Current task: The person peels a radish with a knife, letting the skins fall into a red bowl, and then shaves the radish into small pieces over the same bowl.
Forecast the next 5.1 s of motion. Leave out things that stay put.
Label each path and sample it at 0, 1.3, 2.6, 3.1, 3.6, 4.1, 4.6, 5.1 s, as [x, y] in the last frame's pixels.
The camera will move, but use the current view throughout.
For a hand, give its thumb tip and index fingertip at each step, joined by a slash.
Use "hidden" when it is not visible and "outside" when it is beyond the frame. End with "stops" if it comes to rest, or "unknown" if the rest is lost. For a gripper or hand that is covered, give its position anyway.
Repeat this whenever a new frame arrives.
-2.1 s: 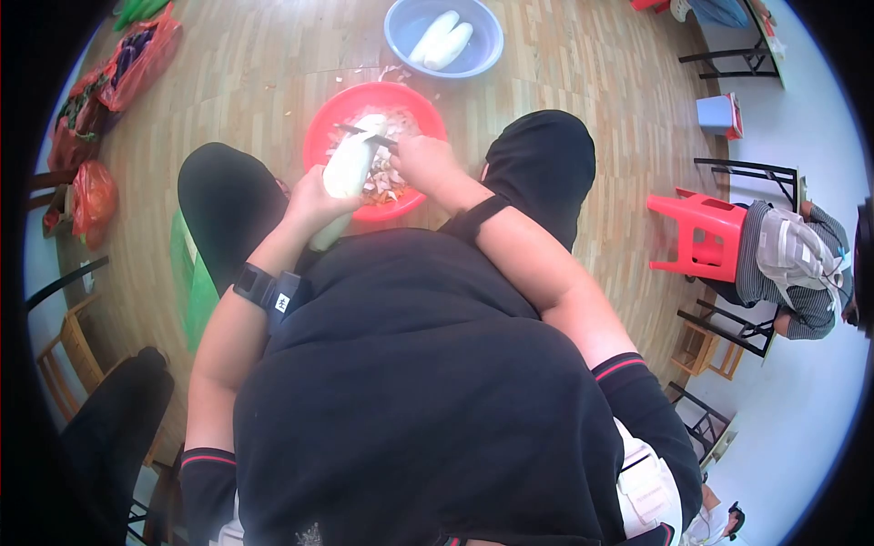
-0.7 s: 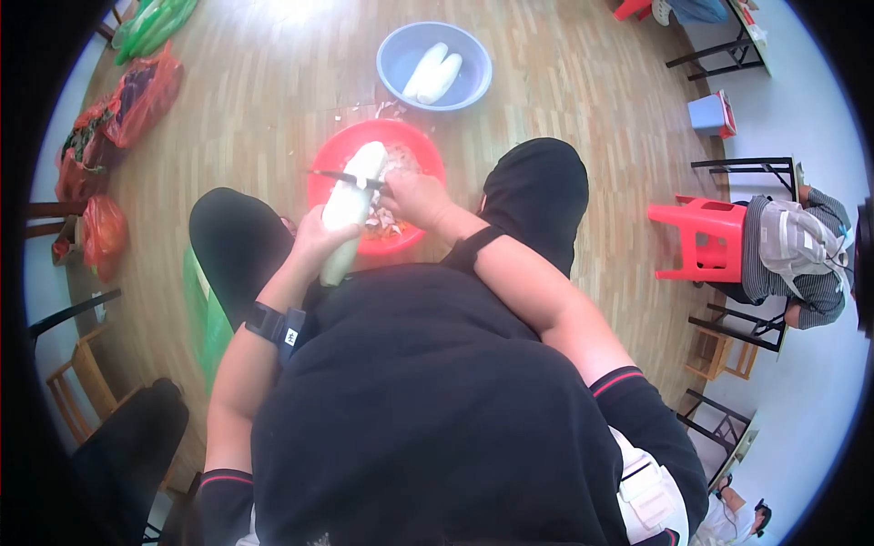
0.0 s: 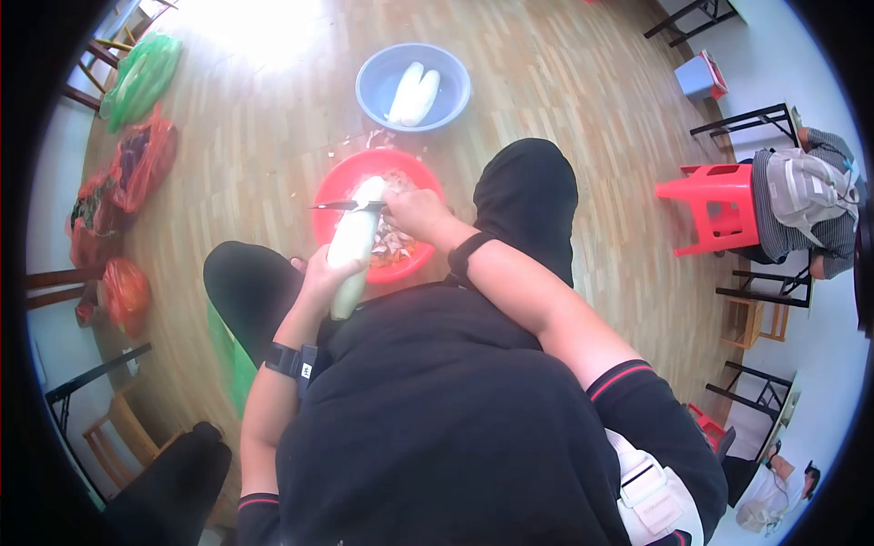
knife with brown handle: [367, 206] [359, 214] [363, 201] [394, 193] [358, 200] [389, 174] [364, 207] [362, 203]
right hand: [386, 215]/[389, 200] [377, 226]/[385, 219] [383, 211]/[391, 201] [401, 205]/[404, 194] [377, 214]/[387, 206] [399, 193]/[406, 181] [380, 220]/[385, 210] [381, 216]/[386, 206]

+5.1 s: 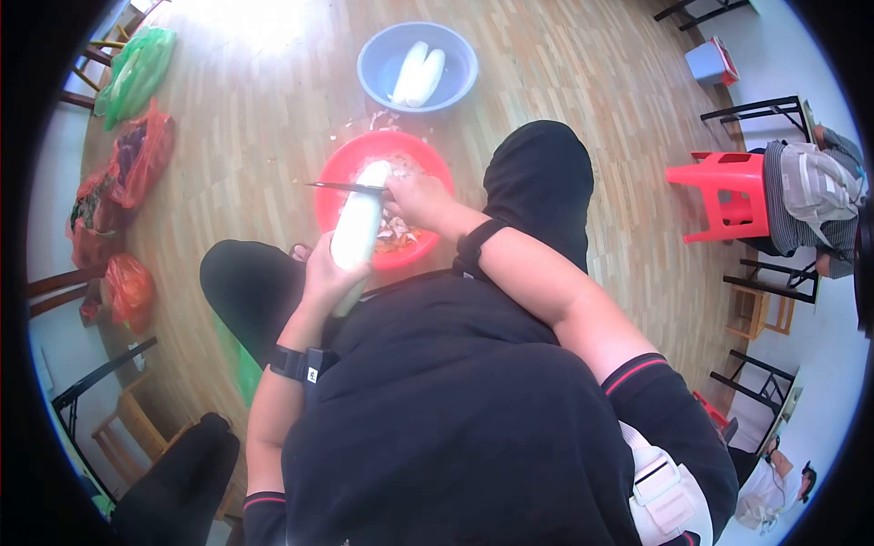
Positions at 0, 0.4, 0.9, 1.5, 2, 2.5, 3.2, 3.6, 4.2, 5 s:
knife with brown handle: [366, 190] [387, 164] [391, 173] [389, 152] [363, 170] [376, 175] [394, 183] [410, 179] [378, 169] [402, 161]
left hand: [370, 265]/[347, 235] [369, 264]/[346, 234] [363, 258]/[343, 236] [365, 261]/[348, 235] [363, 257]/[348, 237] [364, 259]/[350, 241] [365, 269]/[351, 252] [361, 271]/[347, 244] [363, 271]/[343, 237] [358, 267]/[339, 236]
right hand: [387, 203]/[392, 192] [399, 184]/[410, 174] [387, 185]/[391, 180] [402, 173]/[413, 164] [385, 185]/[394, 174] [394, 185]/[393, 159] [403, 197]/[406, 192] [405, 192]/[407, 184] [395, 185]/[395, 172] [402, 173]/[404, 170]

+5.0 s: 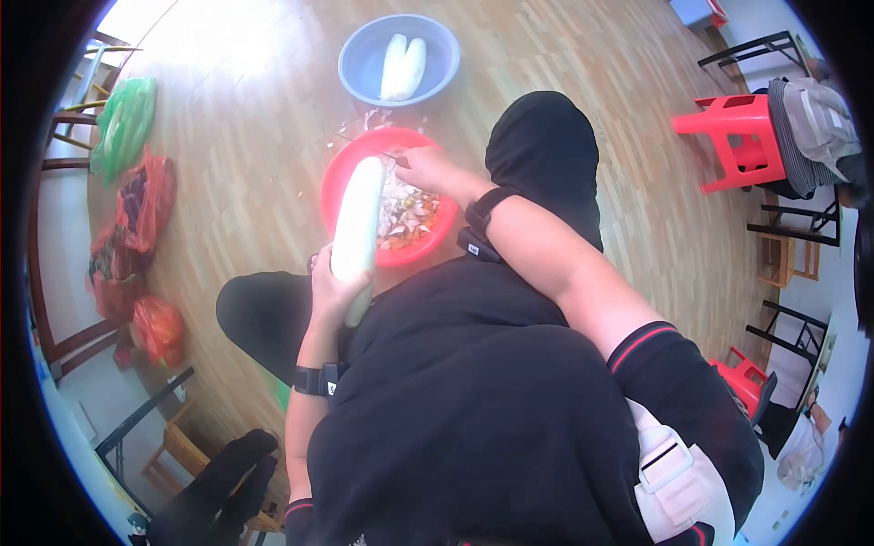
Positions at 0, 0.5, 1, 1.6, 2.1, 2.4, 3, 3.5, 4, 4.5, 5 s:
long white radish: [355, 229] [349, 231] [357, 227] [355, 239] [355, 241] [352, 243] [354, 216] [363, 215] [361, 222] [335, 241] [343, 241]
knife with brown handle: [396, 158] [363, 160] [411, 175] [352, 235] [362, 218] [359, 216] [385, 157] [386, 160] [375, 151] [353, 235] [354, 235]
left hand: [367, 272]/[344, 244] [358, 265]/[348, 244] [367, 270]/[351, 242] [372, 269]/[353, 248] [373, 269]/[349, 249] [367, 263]/[352, 252] [372, 263]/[338, 230] [383, 267]/[350, 230] [386, 268]/[370, 239] [345, 245]/[350, 237] [356, 250]/[360, 243]
right hand: [398, 171]/[400, 167] [381, 177]/[387, 169] [419, 185]/[417, 179] [381, 234]/[385, 221] [385, 221]/[390, 214] [377, 226]/[382, 217] [369, 164]/[373, 170] [364, 175]/[369, 179] [369, 167]/[377, 171] [372, 239]/[379, 229] [374, 237]/[380, 224]

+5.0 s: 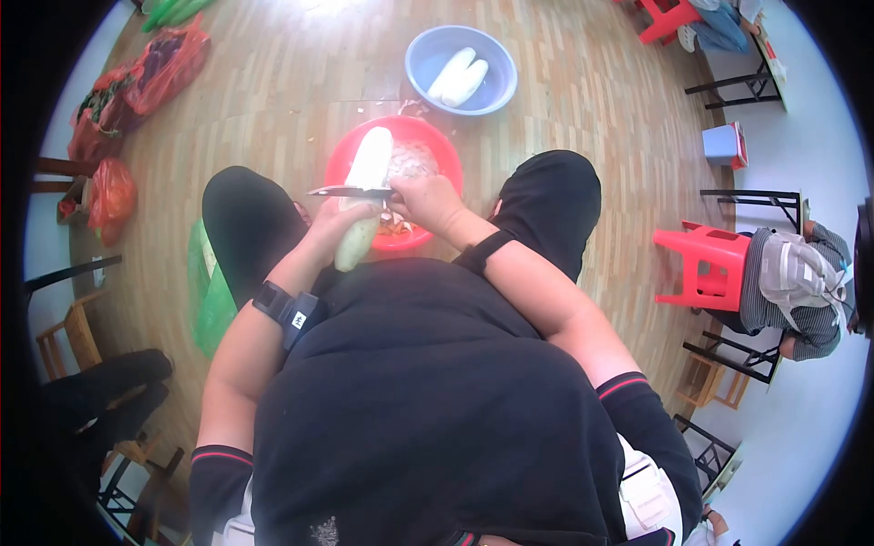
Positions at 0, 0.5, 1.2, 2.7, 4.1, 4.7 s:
knife with brown handle: [371, 194] [381, 187] [374, 196] [372, 196] [399, 171] [374, 194]
left hand: [374, 206]/[375, 203] [372, 209]/[374, 204] [376, 219]/[372, 210] [382, 226]/[371, 207] [379, 229]/[358, 205] [381, 229]/[359, 207]
right hand: [389, 205]/[399, 196] [401, 198]/[410, 187] [390, 206]/[399, 201] [389, 208]/[399, 200] [413, 183]/[424, 179] [390, 206]/[401, 203]

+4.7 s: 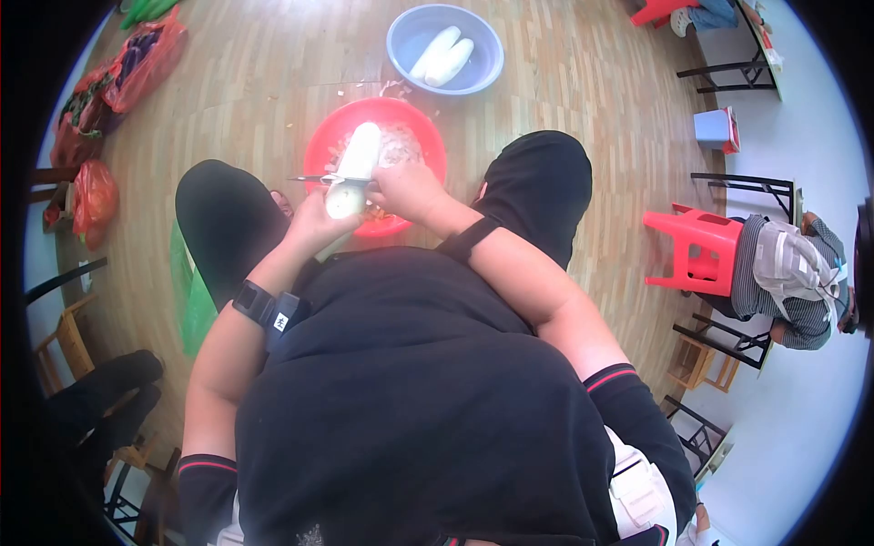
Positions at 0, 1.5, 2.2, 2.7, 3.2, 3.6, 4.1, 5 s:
long white radish: [351, 179] [352, 175] [354, 179] [353, 181] [357, 182] [360, 168] [370, 171] [339, 171]
knife with brown handle: [352, 182] [359, 177] [352, 184] [353, 187] [390, 156] [411, 142] [414, 130] [346, 188]
left hand: [360, 218]/[337, 196] [360, 219]/[333, 189] [358, 227]/[334, 200] [355, 226]/[328, 200] [355, 229]/[339, 196] [363, 221]/[344, 182] [371, 228]/[359, 192] [355, 206]/[349, 195]
right hand: [370, 193]/[381, 190] [380, 184]/[390, 174] [370, 194]/[381, 188] [369, 199]/[381, 193] [398, 170]/[409, 167] [395, 137]/[400, 141] [390, 133]/[388, 135] [368, 196]/[379, 189]

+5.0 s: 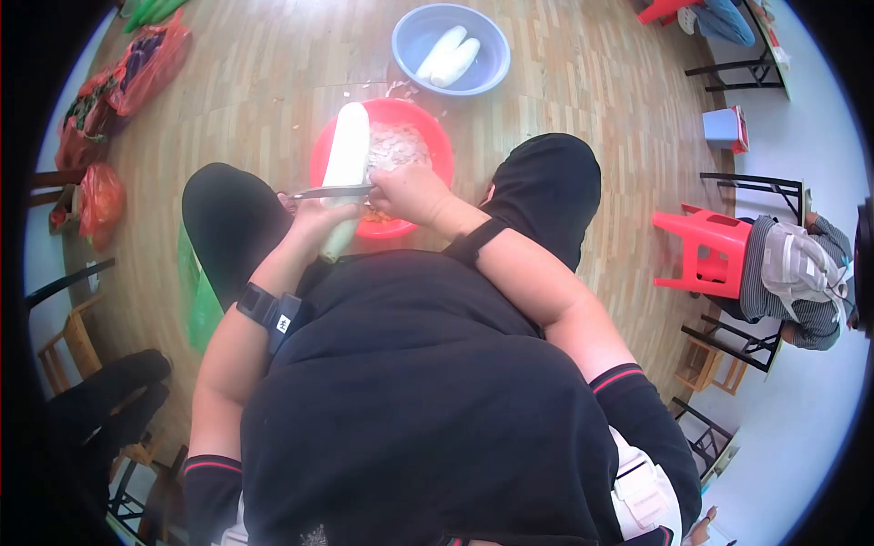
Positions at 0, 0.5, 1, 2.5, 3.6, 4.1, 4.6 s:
knife with brown handle: [351, 191] [358, 183] [372, 169] [375, 163] [349, 190] [359, 182] [366, 177]
right hand: [374, 199]/[384, 192] [383, 188]/[392, 179] [395, 175]/[404, 170] [394, 175]/[404, 173] [374, 199]/[382, 190] [381, 187]/[392, 178] [388, 181]/[401, 175]

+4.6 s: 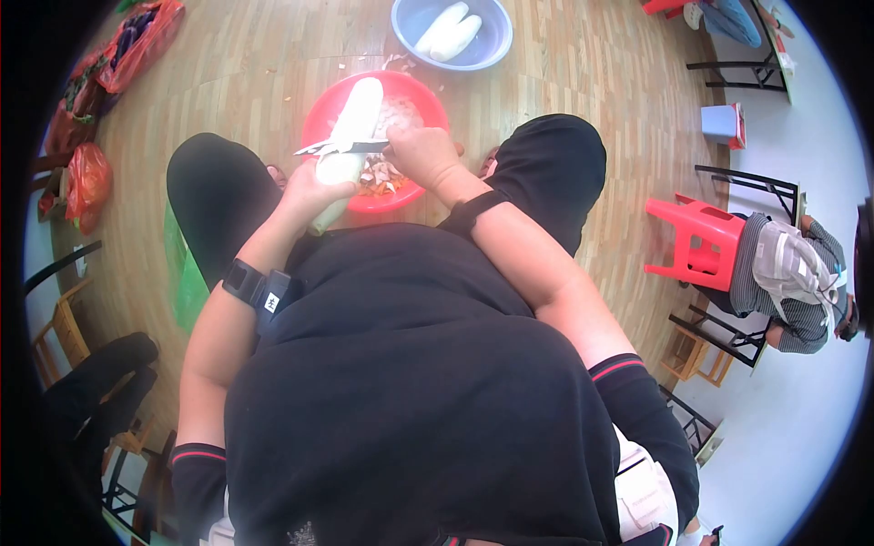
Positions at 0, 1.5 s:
knife with brown handle: [363, 147] [349, 161]
right hand: [386, 152]/[400, 146] [369, 173]/[377, 167]

